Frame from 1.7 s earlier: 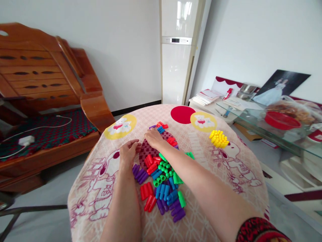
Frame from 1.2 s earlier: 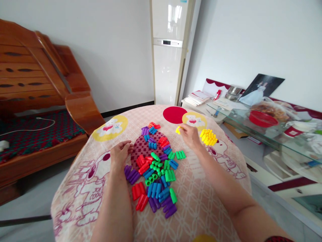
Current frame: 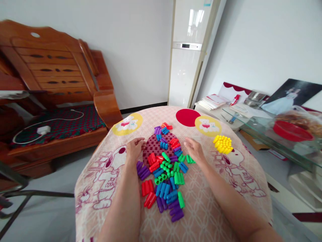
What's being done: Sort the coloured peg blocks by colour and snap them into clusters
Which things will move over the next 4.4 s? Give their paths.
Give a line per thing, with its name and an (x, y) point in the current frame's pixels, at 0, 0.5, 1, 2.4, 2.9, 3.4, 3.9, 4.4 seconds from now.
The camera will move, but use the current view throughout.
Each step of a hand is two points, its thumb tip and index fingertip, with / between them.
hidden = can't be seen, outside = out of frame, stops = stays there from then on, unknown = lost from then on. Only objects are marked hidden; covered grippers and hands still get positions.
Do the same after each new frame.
red peg block: (167, 126) (167, 126) (165, 129) (193, 135) stops
red peg block: hidden hidden hidden (154, 144) (153, 146) (164, 142) (173, 140) (190, 136)
left hand: (143, 141)/(145, 139) (143, 140)/(144, 137) (144, 141)/(145, 138) (146, 140)/(147, 140) (156, 150)/(158, 146) (162, 138)/(164, 138) (164, 140)/(164, 140) (148, 137)/(149, 135)
right hand: (185, 142)/(183, 138) (161, 136)/(159, 133) (164, 131)/(160, 130) (195, 138)/(194, 133) (180, 144)/(177, 144) (171, 149)/(170, 141) (178, 143)/(176, 143) (192, 137)/(193, 137)

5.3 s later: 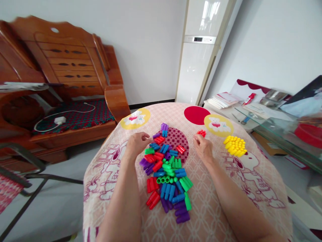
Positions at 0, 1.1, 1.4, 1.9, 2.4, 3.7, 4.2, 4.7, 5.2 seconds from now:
red peg block: (157, 165) (159, 164) (176, 146) (178, 144) (178, 143) (174, 143) (197, 134) (198, 135) hidden
left hand: (152, 141)/(151, 140) (158, 136)/(160, 131) (172, 144)/(176, 139) (173, 148)/(175, 139) (172, 144)/(173, 138) (174, 144)/(175, 143) (159, 135)/(160, 133) (151, 135)/(152, 133) (149, 135)/(151, 133)
right hand: (194, 139)/(192, 137) (162, 162)/(160, 161) (179, 143)/(177, 142) (181, 141)/(181, 141) (180, 140)/(180, 142) (176, 147)/(175, 147) (198, 137)/(198, 138) (198, 138)/(198, 140) (150, 203)/(150, 192)

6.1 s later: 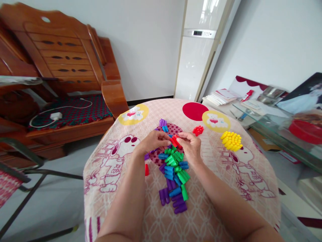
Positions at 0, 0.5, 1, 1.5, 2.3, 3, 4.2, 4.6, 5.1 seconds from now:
red peg block: (175, 141) (173, 143) (187, 132) (194, 131) hidden hidden hidden hidden hidden
red peg block: (159, 145) (159, 145) (159, 145) (159, 145) (160, 142) (167, 135) (205, 132) (202, 134) hidden
left hand: (171, 144)/(171, 143) (173, 141)/(171, 140) (168, 133)/(168, 133) (161, 129)/(160, 130) (159, 144)/(162, 141) (165, 136)/(166, 133) (151, 130)/(151, 128) (149, 140)/(147, 142) (153, 140)/(151, 139)
right hand: (177, 138)/(178, 135) (176, 140)/(175, 136) (190, 132)/(189, 131) (196, 132)/(193, 133) (188, 135)/(186, 137) (180, 138)/(177, 139) (204, 133)/(202, 131) (207, 129)/(205, 128) (198, 130)/(194, 131)

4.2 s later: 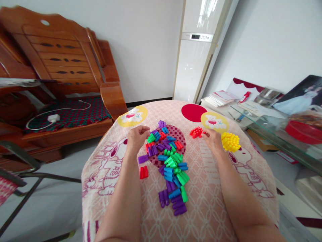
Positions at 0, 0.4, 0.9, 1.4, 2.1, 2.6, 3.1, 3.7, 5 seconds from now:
red peg block: (149, 146) (149, 146) (149, 145) (172, 138) (185, 131) (205, 132) (203, 135) hidden hidden
red peg block: (163, 135) (163, 135) (163, 135) (163, 135) (163, 135) (163, 135) (163, 135) (163, 135) (179, 142)
left hand: (150, 132)/(150, 130) (148, 141)/(146, 144) (152, 142)/(150, 141) (171, 142)/(168, 138) (169, 138)/(167, 134) (154, 130)/(153, 128) (149, 130)/(149, 129) (160, 138)/(162, 137) (174, 143)/(181, 135)
right hand: (203, 134)/(201, 132) (206, 130)/(204, 129) (197, 132)/(193, 132) (176, 141)/(174, 140) (188, 132)/(188, 133) (208, 130)/(208, 132) (209, 131)/(208, 134) (196, 132)/(194, 136) (183, 141)/(182, 139)

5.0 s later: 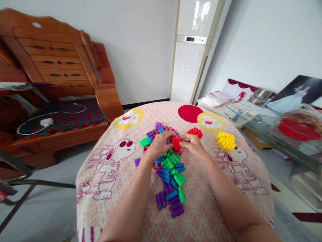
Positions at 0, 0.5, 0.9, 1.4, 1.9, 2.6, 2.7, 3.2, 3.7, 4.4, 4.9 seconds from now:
red peg block: (176, 143) (199, 135) (197, 137) hidden hidden hidden hidden hidden hidden hidden hidden
red peg block: (142, 174) (142, 174) (142, 174) (142, 174) (140, 173) (165, 150) (179, 136) (193, 123) (191, 128) hidden hidden
red peg block: (175, 146) (175, 146) (175, 146) (175, 146) (175, 146) (175, 146) (175, 146) (175, 146) (175, 146) (176, 145) (206, 129)
left hand: (170, 144)/(177, 136) (157, 135)/(158, 131) (152, 134)/(152, 130) (151, 138)/(153, 139) (142, 134)/(143, 134) (143, 133)/(144, 133) (144, 134)/(145, 134) (142, 135)/(144, 135) stops
right hand: (180, 142)/(179, 140) (203, 136)/(202, 135) (201, 138)/(200, 137) (182, 143)/(181, 144) (140, 187)/(134, 180) (165, 151)/(162, 150) (182, 136)/(179, 134) (197, 122)/(190, 121) (193, 127)/(188, 129) (176, 148)/(174, 147) (208, 128)/(207, 126)

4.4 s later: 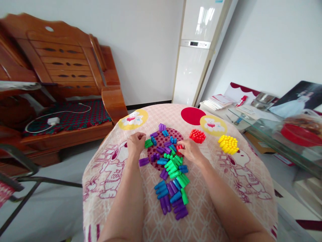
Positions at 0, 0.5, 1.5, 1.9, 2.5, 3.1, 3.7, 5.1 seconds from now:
red peg block: (180, 147) (209, 132) (204, 137) hidden hidden hidden hidden hidden
green peg block: (148, 143) (148, 143) (148, 143) (148, 143) (163, 145) (200, 149) (203, 149) hidden
green peg block: hidden hidden hidden hidden hidden (170, 157) (174, 158) (205, 145)
left hand: (144, 137)/(146, 137) (144, 136)/(146, 136) (145, 138)/(146, 138) (149, 140)/(150, 140) (163, 141)/(162, 138) (177, 144)/(178, 144) (171, 166)/(179, 160) (188, 149)/(189, 150)
right hand: (180, 150)/(177, 149) (211, 131)/(210, 129) (211, 134)/(207, 132) (193, 139)/(189, 139) (190, 154)/(187, 148) (200, 150)/(197, 148) (203, 150)/(201, 151) (209, 147)/(207, 146)

